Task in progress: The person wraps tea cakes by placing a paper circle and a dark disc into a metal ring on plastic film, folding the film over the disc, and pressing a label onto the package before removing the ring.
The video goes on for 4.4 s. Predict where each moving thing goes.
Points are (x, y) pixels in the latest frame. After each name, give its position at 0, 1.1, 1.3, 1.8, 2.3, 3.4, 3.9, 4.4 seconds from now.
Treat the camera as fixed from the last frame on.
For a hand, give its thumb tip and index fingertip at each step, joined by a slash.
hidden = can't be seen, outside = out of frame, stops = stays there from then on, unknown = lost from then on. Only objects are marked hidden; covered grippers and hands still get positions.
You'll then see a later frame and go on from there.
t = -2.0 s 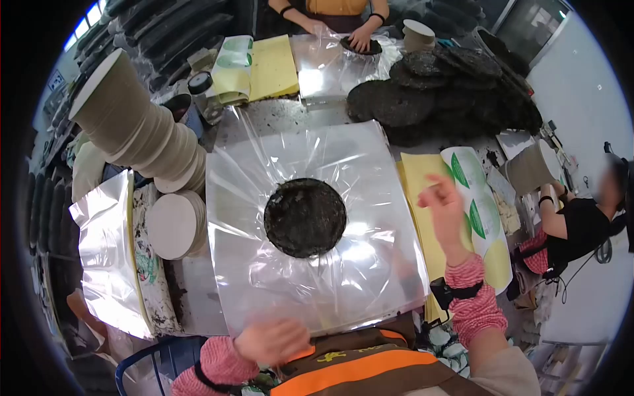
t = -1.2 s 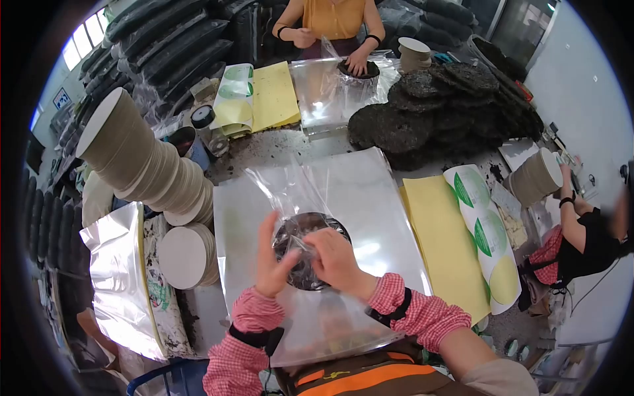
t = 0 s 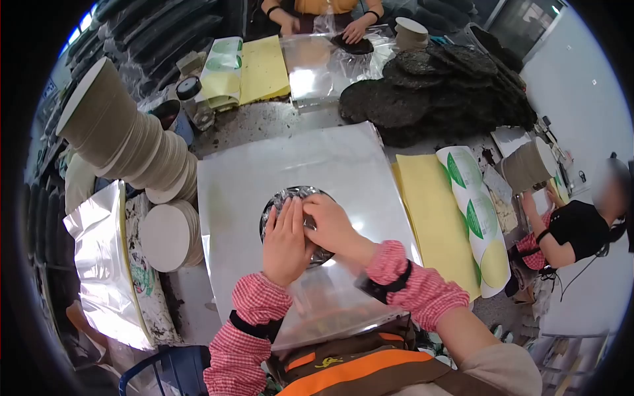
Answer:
metal ring: (300, 227) (300, 227) (300, 227) (300, 227) (351, 262) (302, 281) (277, 358) (301, 233)
clear plastic film sheet: hidden hidden hidden hidden hidden (290, 239) (296, 240) (304, 236)
round green and white label: hidden (536, 239) (377, 224) (301, 224) (301, 224) hidden hidden hidden
left hand: (315, 241)/(298, 201) (315, 239)/(300, 202) (317, 241)/(307, 206) (304, 245)/(295, 209) (326, 255)/(329, 242) (246, 342)/(238, 336) (242, 328)/(239, 324) (191, 266)/(175, 247)
right hand: (302, 222)/(302, 213) (528, 244)/(529, 240) (373, 247)/(379, 212) (288, 238)/(292, 193) (292, 252)/(286, 212) (329, 312)/(335, 297) (321, 354)/(310, 338) (360, 318)/(351, 305)

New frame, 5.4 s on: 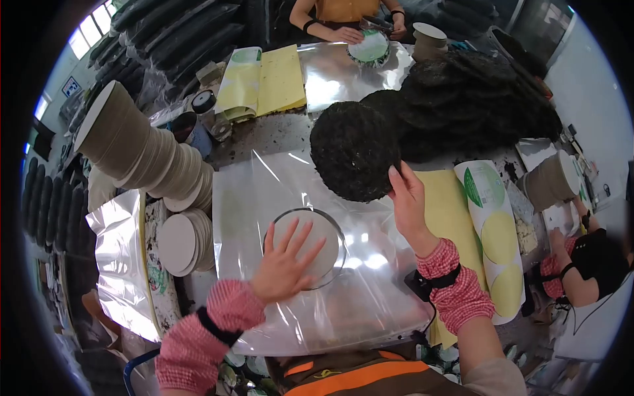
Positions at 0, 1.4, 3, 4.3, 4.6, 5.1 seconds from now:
dark tea cake: (356, 151) (309, 248) (306, 254) stops
clear plastic film sheet: (312, 251) (312, 251) (329, 236) (306, 254) stops
round green and white label: (484, 184) (484, 184) (484, 184) (484, 184) (485, 186) (337, 235)
left hand: (317, 279)/(322, 243) (295, 268)/(294, 229) (305, 278)/(298, 268) (320, 266)/(312, 230) unknown
right hand: (391, 170)/(385, 154) (311, 270)/(302, 229) (334, 283)/(359, 232) (417, 213)/(420, 212) (466, 196)/(471, 194) (357, 271)/(364, 260)

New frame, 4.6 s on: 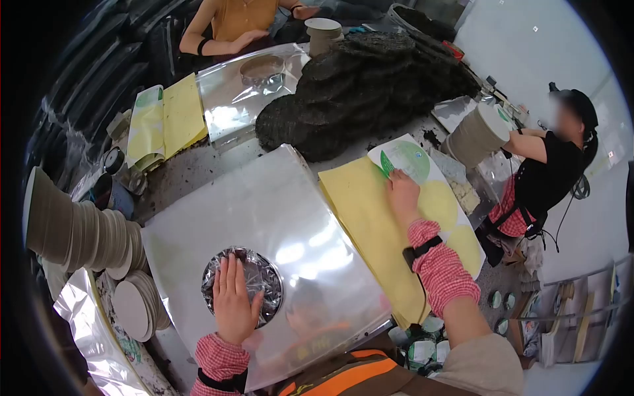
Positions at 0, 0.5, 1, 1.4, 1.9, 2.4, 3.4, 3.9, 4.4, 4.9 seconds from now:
metal ring: (243, 288) (243, 288) (243, 288) (250, 288) (261, 350) (258, 328) outside (236, 283) stops
dark tea cake: (294, 121) (294, 121) (294, 121) (294, 121) (294, 121) (294, 121) (294, 121) (294, 121) (294, 121) (276, 123)
round green and white label: (405, 162) (258, 262) (224, 295) (240, 291) hidden hidden hidden hidden hidden hidden
paper circle: hidden hidden hidden hidden (132, 309) (132, 309) (132, 309) (132, 309) (131, 308) (229, 279)
right hand: (387, 178)/(392, 175) (292, 290)/(294, 278) (229, 308)/(218, 260) (239, 320)/(213, 288) (249, 362)/(241, 354) (298, 353)/(275, 327) (293, 394)/(271, 383) (344, 375)/(328, 370) (296, 138)/(283, 126) (296, 130)/(293, 121)

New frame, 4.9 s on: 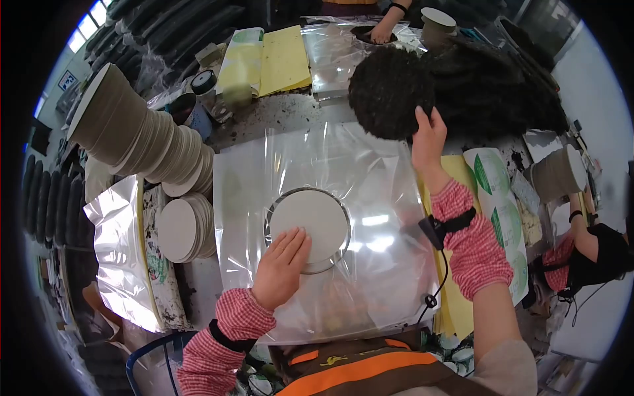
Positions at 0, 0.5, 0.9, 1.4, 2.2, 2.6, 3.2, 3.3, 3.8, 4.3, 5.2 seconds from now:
dark tea cake: (391, 94) (361, 139) (309, 233) (308, 229) (306, 229) (307, 237) stops
clear plastic film sheet: (312, 233) (312, 233) (312, 233) (312, 233) (312, 233) (312, 233) (331, 230) (329, 219) (310, 227) (306, 239) (307, 238)
left hand: (289, 266)/(305, 239) (331, 245)/(332, 212) (268, 222)/(267, 199) (297, 255)/(298, 204) (293, 252)/(284, 242) (240, 237)/(236, 233) (302, 270)/(291, 259) (305, 260)/(291, 257) (308, 249)/(289, 217) (298, 241)/(296, 221) (316, 248)/(309, 211)
right hand: (415, 106)/(413, 97) (402, 141)/(393, 128) (324, 285)/(312, 267) (308, 260)/(307, 221) (316, 247)/(333, 240) (400, 236)/(407, 216) (339, 268)/(359, 208) (328, 255)/(361, 194) (336, 229)/(335, 203) (302, 237)/(309, 230) (499, 292)/(505, 287)

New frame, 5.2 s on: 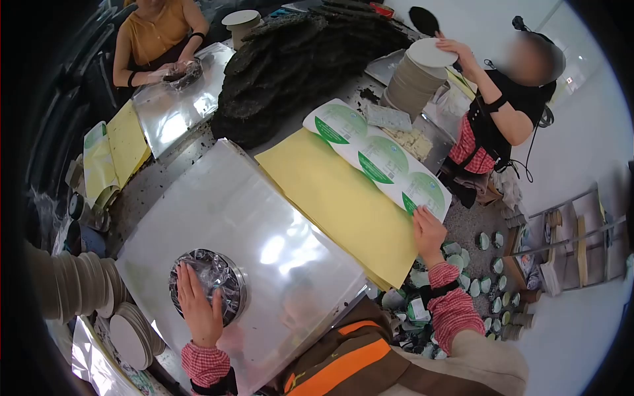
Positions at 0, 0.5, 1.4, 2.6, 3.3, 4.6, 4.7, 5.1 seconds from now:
metal ring: (208, 288) (208, 288) (208, 287) (233, 318) outside (206, 279) stops
dark tea cake: hidden hidden hidden hidden hidden (249, 49) (236, 54) (193, 173)
round green and white label: (423, 196) (268, 222) (183, 302) hidden hidden hidden hidden hidden
paper circle: hidden hidden hidden (126, 346) (126, 346) (118, 340) (163, 290) (200, 279)
left hand: (214, 292)/(188, 266) (217, 292)/(185, 269) (182, 309)/(175, 300) (235, 391)/(226, 388) (207, 374)/(203, 371) (136, 350)/(123, 339) (183, 327)/(172, 310) (232, 287)/(218, 254)
right hand: (418, 218)/(421, 210) (282, 247)/(280, 213) (202, 324)/(173, 295) (275, 336)/(253, 318) (285, 386)/(264, 375) (275, 20)/(275, 11) (263, 59)/(267, 50) (228, 158)/(221, 152)

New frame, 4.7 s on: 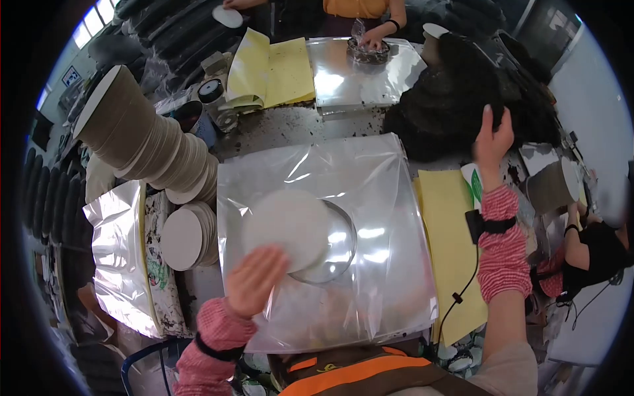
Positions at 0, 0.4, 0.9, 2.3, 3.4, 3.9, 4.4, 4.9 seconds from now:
dark tea cake: (468, 84) (377, 152) (317, 233) (314, 243) stops
clear plastic film sheet: (319, 243) (319, 243) (319, 243) (319, 243) (318, 243) (310, 213) (321, 221) (317, 242)
paper circle: (287, 232) (317, 241) hidden hidden hidden hidden hidden hidden
left hand: (277, 273)/(282, 255) (338, 265)/(347, 231) (277, 219)/(279, 200) (309, 276)/(304, 252) (264, 276)/(256, 256) (301, 253)/(287, 233) (319, 245)/(310, 226) (323, 254)/(312, 219)
right hand: (487, 107)/(490, 100) (418, 164)/(410, 153) (341, 277)/(332, 257) (326, 262)/(321, 241) (389, 259)/(401, 224) (323, 246)/(335, 207) (350, 215)/(339, 198) (319, 242)/(323, 236)

